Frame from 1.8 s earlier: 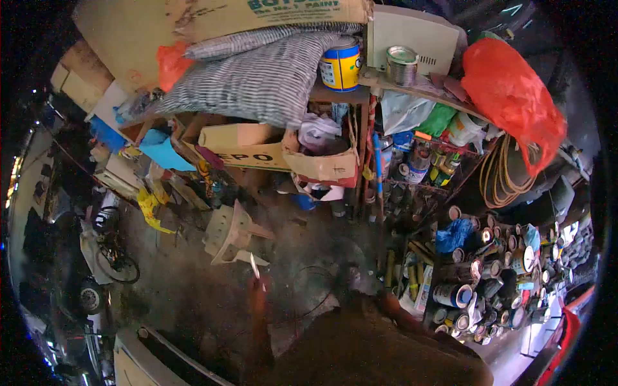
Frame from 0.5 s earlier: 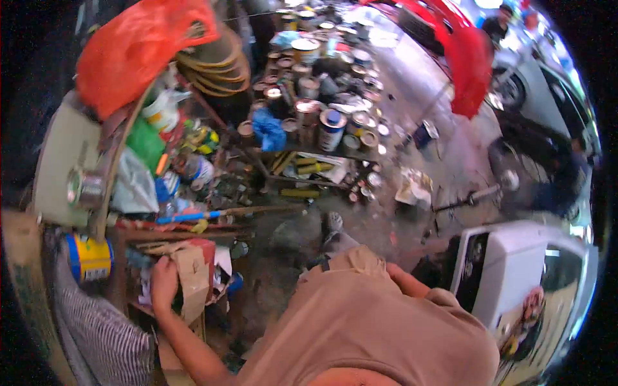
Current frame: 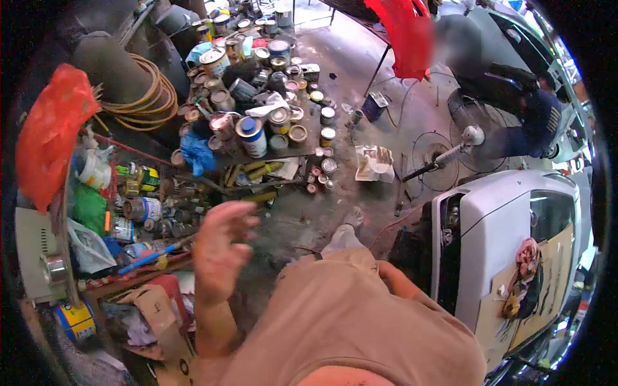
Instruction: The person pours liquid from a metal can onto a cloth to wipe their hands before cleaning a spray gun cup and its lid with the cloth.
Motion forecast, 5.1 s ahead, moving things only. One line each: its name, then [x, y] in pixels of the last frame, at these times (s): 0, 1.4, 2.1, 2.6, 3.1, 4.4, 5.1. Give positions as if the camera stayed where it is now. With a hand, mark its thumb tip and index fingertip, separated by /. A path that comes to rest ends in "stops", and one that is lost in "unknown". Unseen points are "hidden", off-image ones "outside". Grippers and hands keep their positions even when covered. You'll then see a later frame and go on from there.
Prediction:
left hand: [243, 246]/[239, 205] [393, 129]/[388, 127] [376, 73]/[372, 75] [372, 75]/[370, 78] [385, 89]/[383, 92] [370, 83]/[369, 78] [289, 88]/[280, 82]
right hand: [368, 270]/[369, 266] [428, 218]/[426, 218] [423, 100]/[427, 103] [418, 71]/[418, 75] [385, 91]/[384, 92] [376, 101]/[373, 98] [375, 96]/[372, 92]

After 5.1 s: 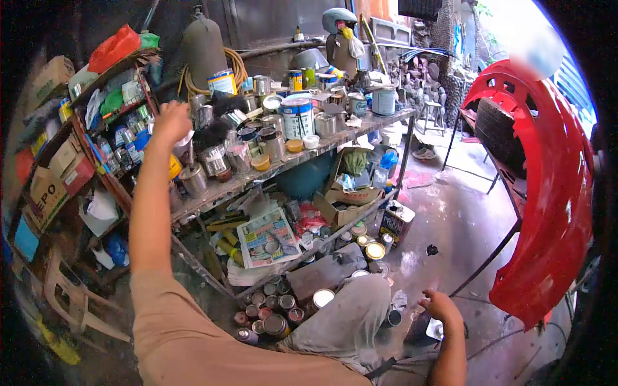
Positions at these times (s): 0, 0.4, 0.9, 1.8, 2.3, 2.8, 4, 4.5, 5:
white cloth: [183, 144] [177, 130] [245, 8] [453, 284] [457, 278] [448, 271] [454, 279] [439, 240] [437, 227]
red air hose: [464, 330] [464, 330] [464, 330] [464, 330] [464, 330] [464, 330] [464, 330] [443, 346] [487, 332]
left hand: [190, 123]/[187, 109] [168, 114]/[167, 114] [234, 6]/outside [459, 259]/[463, 268] [450, 266]/[458, 253] [442, 252]/[455, 242] [450, 277]/[457, 271] [435, 238]/[439, 233] [432, 224]/[435, 220]
right hand: [421, 302]/[426, 294] [419, 302]/[424, 294] [416, 291]/[421, 280] [462, 281]/[464, 278] [463, 280]/[481, 269] [453, 279]/[457, 275] [468, 286]/[463, 283] [439, 350]/[447, 345] [487, 335]/[485, 338]

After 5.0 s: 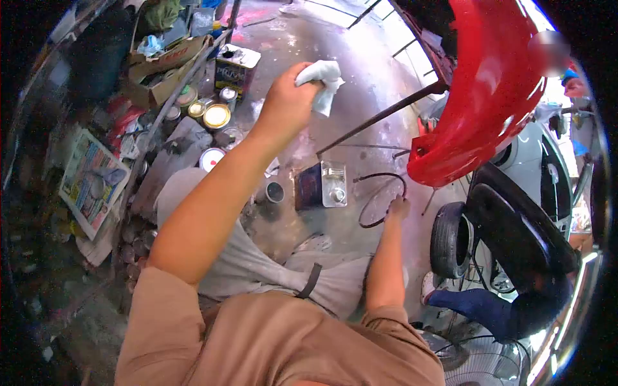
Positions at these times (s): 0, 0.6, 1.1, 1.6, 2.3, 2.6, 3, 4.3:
white cloth: [323, 82] [329, 96] [337, 104] [318, 139] [325, 209] [327, 217] [324, 219] [324, 221]
blue rectangular metal can: [323, 186] [323, 186] [323, 183] [324, 189] [363, 212] [364, 223] [372, 228] [375, 233]
red air hose: [394, 191] [385, 160] [339, 157] stops
left hand: [318, 82]/[321, 73] [327, 95]/[333, 84] [343, 97]/[331, 89] [318, 130]/[317, 126] [323, 208]/[326, 200] [328, 210]/[334, 211] [324, 206]/[330, 211] [324, 207]/[331, 214]
right hand: [395, 194]/[392, 196] [382, 174]/[391, 177] [314, 194]/[336, 172] [322, 194]/[338, 171] [354, 226]/[342, 203] [348, 227]/[337, 209] [342, 223]/[335, 211] [344, 226]/[338, 215]

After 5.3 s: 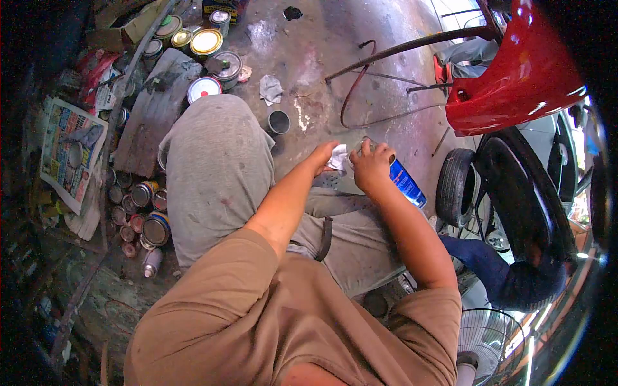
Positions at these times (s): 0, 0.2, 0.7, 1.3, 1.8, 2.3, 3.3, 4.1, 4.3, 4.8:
white cloth: [338, 157] [338, 157] [354, 129] [350, 119] [312, 90] [344, 92] hidden hidden [363, 102] [363, 108]
blue rectangular metal can: [397, 178] [397, 177] [367, 150] [354, 153] [338, 101] [353, 111] stops
left hand: [338, 142]/[344, 149] [338, 142]/[344, 148] [349, 128]/[347, 122] [350, 114]/[347, 112] [294, 79]/[305, 76] [334, 85]/[351, 93] [336, 161]/[335, 155] [336, 159]/[348, 148] [350, 149]/[362, 145] [330, 144]/[349, 138]
right hand: [361, 167]/[356, 152] [361, 167]/[357, 152] [361, 166]/[361, 135] [353, 163]/[364, 130] [335, 113]/[356, 88] [340, 97]/[348, 86] [352, 108]/[334, 107] [370, 114]/[355, 100] [368, 111]/[357, 99] [371, 119]/[359, 99]

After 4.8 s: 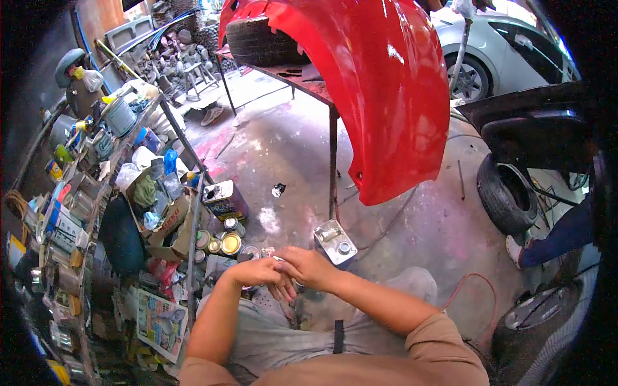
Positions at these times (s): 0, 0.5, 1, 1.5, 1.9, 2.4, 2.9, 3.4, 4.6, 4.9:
white cloth: [278, 259] [282, 256] [285, 253] [287, 249] [290, 244] [287, 251] [289, 241] [289, 248] [264, 221] [275, 214]
left hand: [279, 285]/[300, 274] [274, 283]/[289, 282] [273, 280]/[292, 263] [275, 276]/[289, 252] [277, 275]/[288, 251] [269, 239]/[279, 226] [254, 228]/[275, 224] [249, 223]/[270, 220] [242, 215]/[270, 205] [244, 218]/[268, 207]
right hand: [282, 263]/[278, 254] [279, 272]/[269, 251] [283, 263]/[283, 250] [287, 256]/[286, 241] [286, 252]/[289, 244] [283, 259]/[281, 249] [285, 250]/[288, 238] [288, 246]/[296, 243] [267, 236]/[263, 218] [272, 224]/[272, 208]

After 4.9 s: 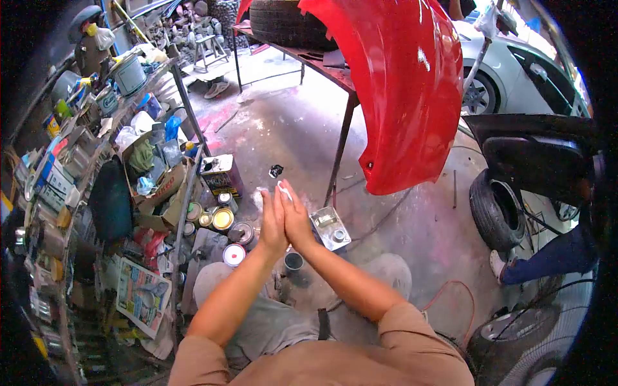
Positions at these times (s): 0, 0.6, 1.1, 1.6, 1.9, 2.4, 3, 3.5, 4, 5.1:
white cloth: [283, 191] [278, 226] [268, 243] [249, 284] [273, 263] [306, 232] [299, 235] [293, 237] [282, 246] [298, 251]
left hand: [252, 190]/[274, 183] [296, 248]/[283, 221] [282, 255]/[279, 242] [295, 293]/[300, 283] [305, 277]/[312, 267] [295, 268]/[307, 255] [298, 276]/[304, 265] [295, 270]/[298, 259] [286, 271]/[287, 252] [302, 290]/[319, 282]
right hand: [279, 200]/[279, 184] [279, 225]/[281, 224] [268, 253]/[267, 247] [251, 282]/[252, 287] [261, 273]/[266, 271] [305, 229]/[309, 232] [269, 269]/[268, 265] [299, 228]/[302, 227] [281, 256]/[280, 251] [292, 247]/[294, 249]

